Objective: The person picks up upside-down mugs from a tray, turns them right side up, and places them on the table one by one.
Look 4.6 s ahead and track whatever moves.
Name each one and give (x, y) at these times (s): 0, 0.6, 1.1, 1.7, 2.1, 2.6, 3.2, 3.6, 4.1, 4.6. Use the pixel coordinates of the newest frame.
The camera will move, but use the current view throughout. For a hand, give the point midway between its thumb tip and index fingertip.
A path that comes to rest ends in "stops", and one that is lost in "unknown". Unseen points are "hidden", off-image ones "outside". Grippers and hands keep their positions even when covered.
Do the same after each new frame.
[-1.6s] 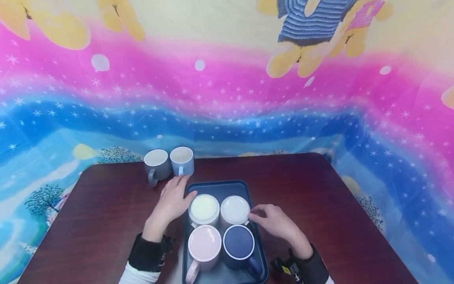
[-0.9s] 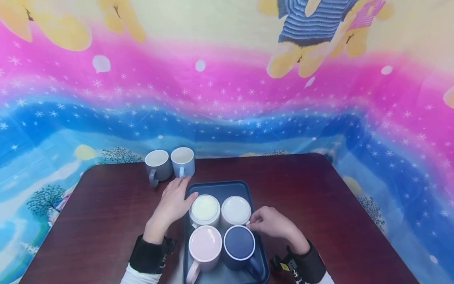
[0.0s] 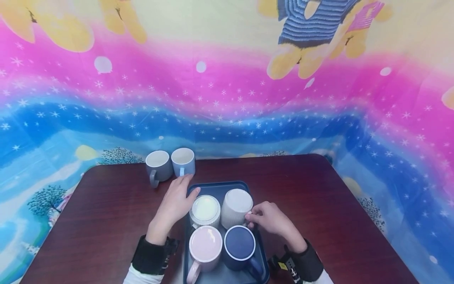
white ribbed mug with black handle: (237, 208) (237, 192) (240, 179) (244, 169) (245, 164) (242, 158) (238, 152) (235, 150) stops
left hand: (195, 182) (199, 175) (209, 173) (217, 169) (222, 170) (228, 173) (234, 175) (234, 173) (231, 166) (228, 164)
right hand: (247, 222) (250, 203) (252, 192) (257, 183) (258, 179) (254, 174) (250, 169) (248, 169) stops

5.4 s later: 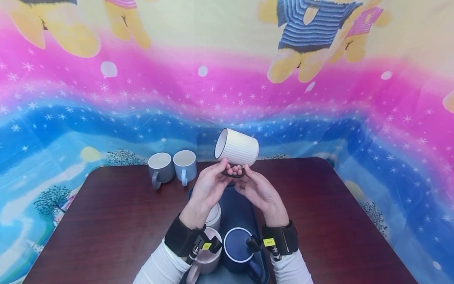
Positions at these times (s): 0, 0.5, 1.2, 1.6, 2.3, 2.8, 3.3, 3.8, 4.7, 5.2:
white ribbed mug with black handle: (237, 148) (235, 146) (219, 139) (216, 139) (211, 144) (209, 150) (209, 156) (207, 158) (207, 161) (207, 163)
left hand: (227, 162) (225, 160) (213, 149) (211, 147) (207, 150) (205, 158) (206, 163) (206, 165) (208, 168) (208, 170)
right hand: (242, 168) (239, 167) (249, 170) (256, 174) (259, 182) (264, 184) (266, 187) (269, 189) (277, 193) (281, 194)

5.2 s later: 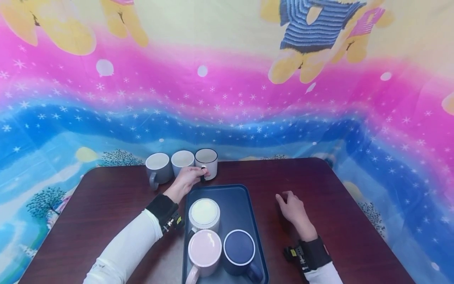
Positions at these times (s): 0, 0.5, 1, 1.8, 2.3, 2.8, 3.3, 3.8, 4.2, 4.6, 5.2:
left hand: (207, 171) (207, 171) (206, 173) (204, 173) (197, 173) (195, 185) (192, 199) (187, 218) (191, 233) (194, 237) (193, 237)
right hand: (281, 195) (284, 198) (284, 198) (280, 195) (275, 193) (266, 192) (260, 191) (256, 190) (254, 190) (251, 188) (246, 187)

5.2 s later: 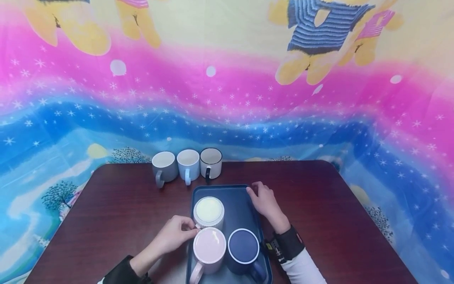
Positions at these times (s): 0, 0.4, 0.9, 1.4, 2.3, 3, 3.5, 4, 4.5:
white ribbed mug with black handle and small logo: (209, 214) (209, 214) (208, 212) (210, 207) (213, 183) (214, 168) (216, 162) (219, 155) (224, 151)
left hand: (198, 234) (199, 233) (198, 231) (200, 222) (205, 197) (206, 183) (208, 176) (212, 171) (217, 167)
right hand: (251, 187) (250, 185) (251, 183) (251, 182) (249, 180) (245, 180) (240, 178) (235, 177) (230, 175)

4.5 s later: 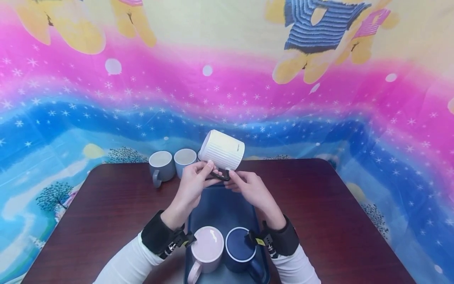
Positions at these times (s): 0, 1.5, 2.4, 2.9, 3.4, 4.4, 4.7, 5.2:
white ribbed mug with black handle and small logo: (222, 151) (227, 149) (226, 148) (226, 145) (234, 141) (242, 147) (240, 150) (238, 157)
left hand: (215, 167) (222, 165) (224, 164) (224, 164) (216, 169) (199, 190) (196, 191) (193, 195)
right hand: (227, 174) (233, 166) (238, 161) (240, 160) (245, 157) (244, 160) (243, 162) (240, 165)

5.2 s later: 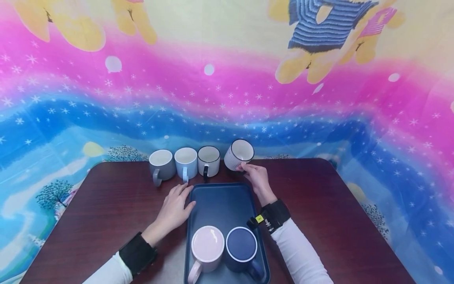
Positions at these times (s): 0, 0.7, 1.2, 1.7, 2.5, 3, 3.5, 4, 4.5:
left hand: (194, 195) (188, 199) (182, 200) (177, 202) (173, 200) (176, 197) (178, 192) (183, 192) (186, 191)
right hand: (241, 165) (236, 168) (233, 167) (232, 166) (233, 169) (238, 171) (243, 172) (244, 183) (246, 197)

